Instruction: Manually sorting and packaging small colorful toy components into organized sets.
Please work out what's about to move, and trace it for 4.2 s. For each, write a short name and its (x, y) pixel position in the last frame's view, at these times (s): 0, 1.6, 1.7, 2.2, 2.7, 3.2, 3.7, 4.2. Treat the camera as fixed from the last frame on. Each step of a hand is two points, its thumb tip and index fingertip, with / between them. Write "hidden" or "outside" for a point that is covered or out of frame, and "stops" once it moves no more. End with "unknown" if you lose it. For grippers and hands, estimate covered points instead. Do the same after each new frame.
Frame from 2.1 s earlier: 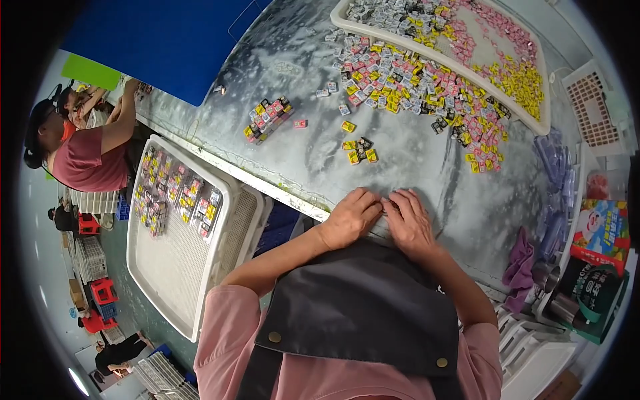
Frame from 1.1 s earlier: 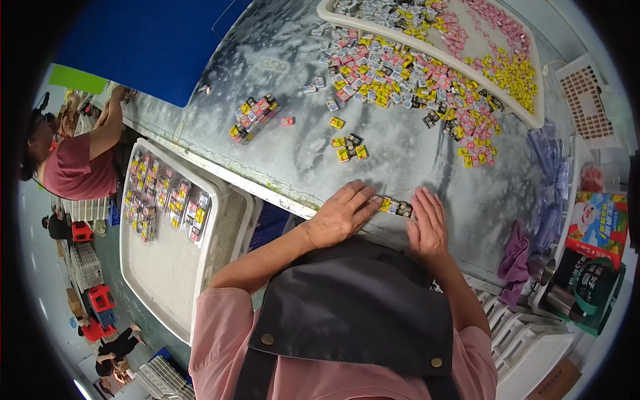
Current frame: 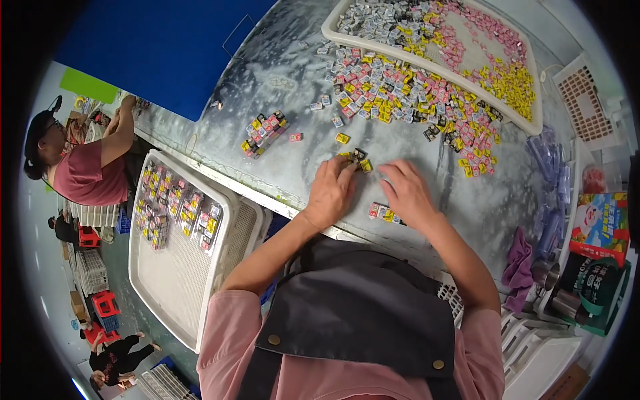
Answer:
bunch of yellow and black toy pieces: (357, 160) (405, 181) (405, 183) (402, 186) (403, 188) (397, 213) stops
left hand: (352, 184)/(357, 165) (394, 186)/(401, 175) (395, 187)/(401, 177) (389, 187)/(396, 175) (390, 196)/(397, 180) (388, 219)/(393, 208) (380, 230)/(393, 215) (379, 222)/(383, 201)
right hand: (385, 185)/(385, 169) (405, 186)/(408, 178) (405, 187)/(408, 179) (407, 194)/(406, 179) (405, 197)/(407, 183) (403, 221)/(401, 208) (397, 245)/(404, 215) (433, 232)/(437, 221)

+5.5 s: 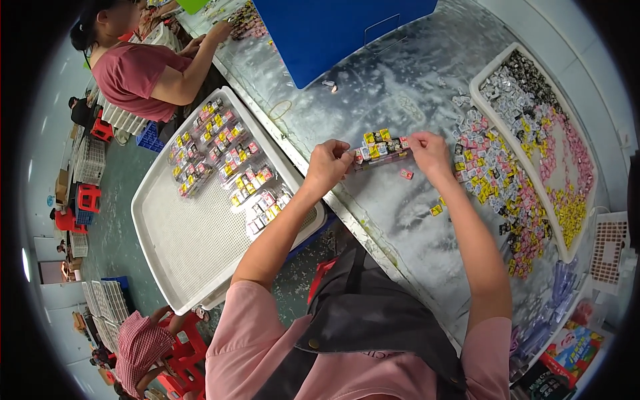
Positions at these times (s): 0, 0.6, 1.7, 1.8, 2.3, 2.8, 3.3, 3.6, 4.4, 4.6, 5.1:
clear blister pack of colorful pieces: (380, 146) (379, 150) (387, 152) (383, 151) (215, 183) (210, 202) (206, 196) stops
stack of filled blister packs: (381, 159) (382, 159) (391, 161) (386, 160) (221, 189) (214, 207) (209, 201) (202, 200) stops
bunch of yellow and black toy pieces: (377, 136) (378, 141) (395, 141) (391, 139) (232, 162) (219, 191) (217, 184) (216, 184) hidden hidden hidden
left hand: (351, 151)/(349, 151) (356, 154)/(353, 154) (372, 148)/(368, 161) (369, 149)/(362, 162) (208, 189)/(218, 190) (202, 211)/(208, 210) (203, 203)/(208, 202) (205, 203)/(206, 203) (383, 219)/(389, 194) (411, 229)/(422, 204) (420, 224)/(430, 202)
right hand: (411, 138)/(412, 139) (407, 143)/(410, 147) (419, 142)/(419, 151) (414, 140)/(415, 149) (241, 162)/(254, 166) (233, 191)/(241, 193) (214, 192)/(224, 187) (238, 239)/(240, 227) (460, 290)/(460, 283) (495, 295)/(497, 291) (525, 314)/(525, 318)

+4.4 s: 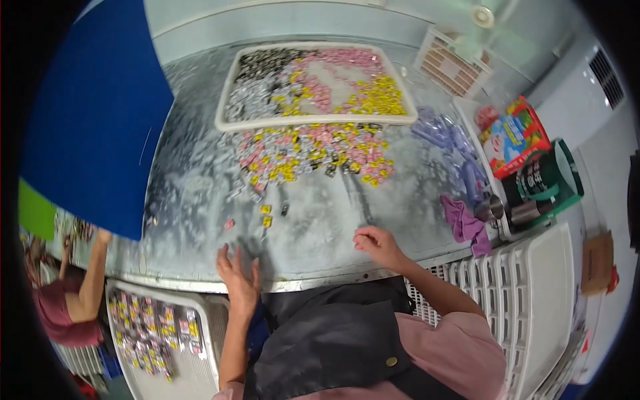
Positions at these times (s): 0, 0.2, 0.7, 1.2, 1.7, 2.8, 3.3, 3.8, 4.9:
clear plastic blister shell: hidden hidden (459, 167) (455, 166) (353, 176) (356, 155) (347, 152) (357, 163) (349, 193)
left hand: (251, 264)/(235, 247) (276, 249)/(261, 228) (278, 240)/(265, 221) (279, 239)/(266, 221) (346, 209)/(332, 204) (341, 202)/(324, 177) (333, 201)/(337, 191) (346, 208)/(341, 197) (338, 231)/(334, 210)
right hand: (359, 238)/(355, 235) (393, 207)/(392, 204) (443, 183)/(448, 183) (442, 183)/(444, 182) (357, 220)/(357, 221) (363, 204)/(364, 206) (347, 212)/(342, 209) (349, 214)/(349, 217) (416, 200)/(417, 198)

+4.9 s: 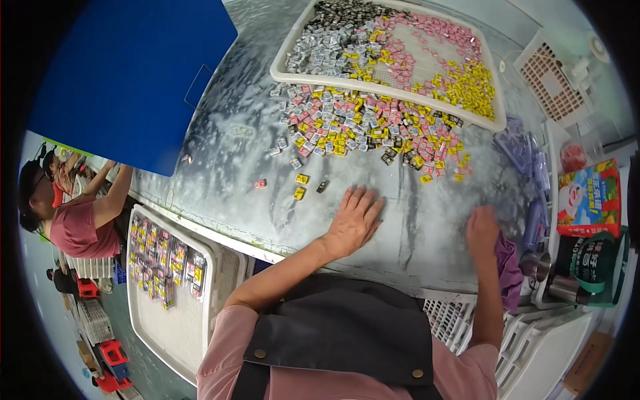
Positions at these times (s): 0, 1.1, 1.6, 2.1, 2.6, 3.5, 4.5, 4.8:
clear plastic blister shell: (385, 218) (371, 239) stops
left hand: (376, 223)/(380, 199) (353, 194)/(356, 168) (362, 240)/(366, 215) (340, 207)/(343, 183) (358, 236)/(358, 213) (359, 198)/(366, 180) (360, 199)/(365, 184) (361, 189)/(366, 176)
right hand: (472, 218)/(474, 216) (386, 198)/(380, 181) (392, 210)/(388, 197) (385, 179)/(390, 173) (396, 193)/(398, 183) (391, 197)/(391, 180) (380, 200)/(382, 189) (380, 202)/(380, 190)

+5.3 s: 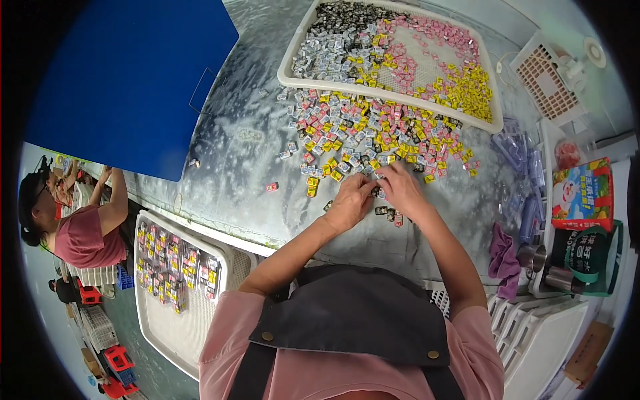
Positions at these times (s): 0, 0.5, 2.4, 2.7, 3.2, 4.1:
left hand: (369, 201)/(376, 184) (370, 202)/(375, 184) (351, 206)/(354, 191) (371, 219)/(375, 205) (349, 209)/(347, 200) (359, 200)/(360, 179)
right hand: (381, 183)/(380, 172) (404, 199)/(405, 188) (393, 224)/(396, 218) (400, 224)/(401, 219) (390, 229)/(389, 213) (406, 209)/(408, 192)

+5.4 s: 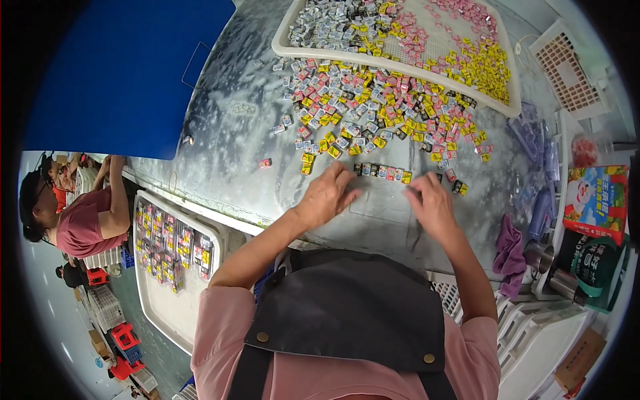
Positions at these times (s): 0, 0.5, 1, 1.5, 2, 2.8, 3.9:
row of black, pink, grey and yellow toy pieces: (383, 173) (387, 171) (387, 176) (382, 216) (376, 208) (381, 210) (369, 207)
left hand: (357, 195)/(353, 176) (364, 177)/(372, 160) (363, 179)/(369, 167) (360, 216)/(370, 203) (355, 212)/(364, 202) (358, 216)/(365, 201) (323, 203)/(322, 176)
right hand: (407, 197)/(413, 186) (403, 181)/(403, 169) (401, 185)/(400, 171) (392, 225)/(386, 214) (389, 217)/(389, 213) (400, 231)/(397, 220) (388, 197)/(387, 178)

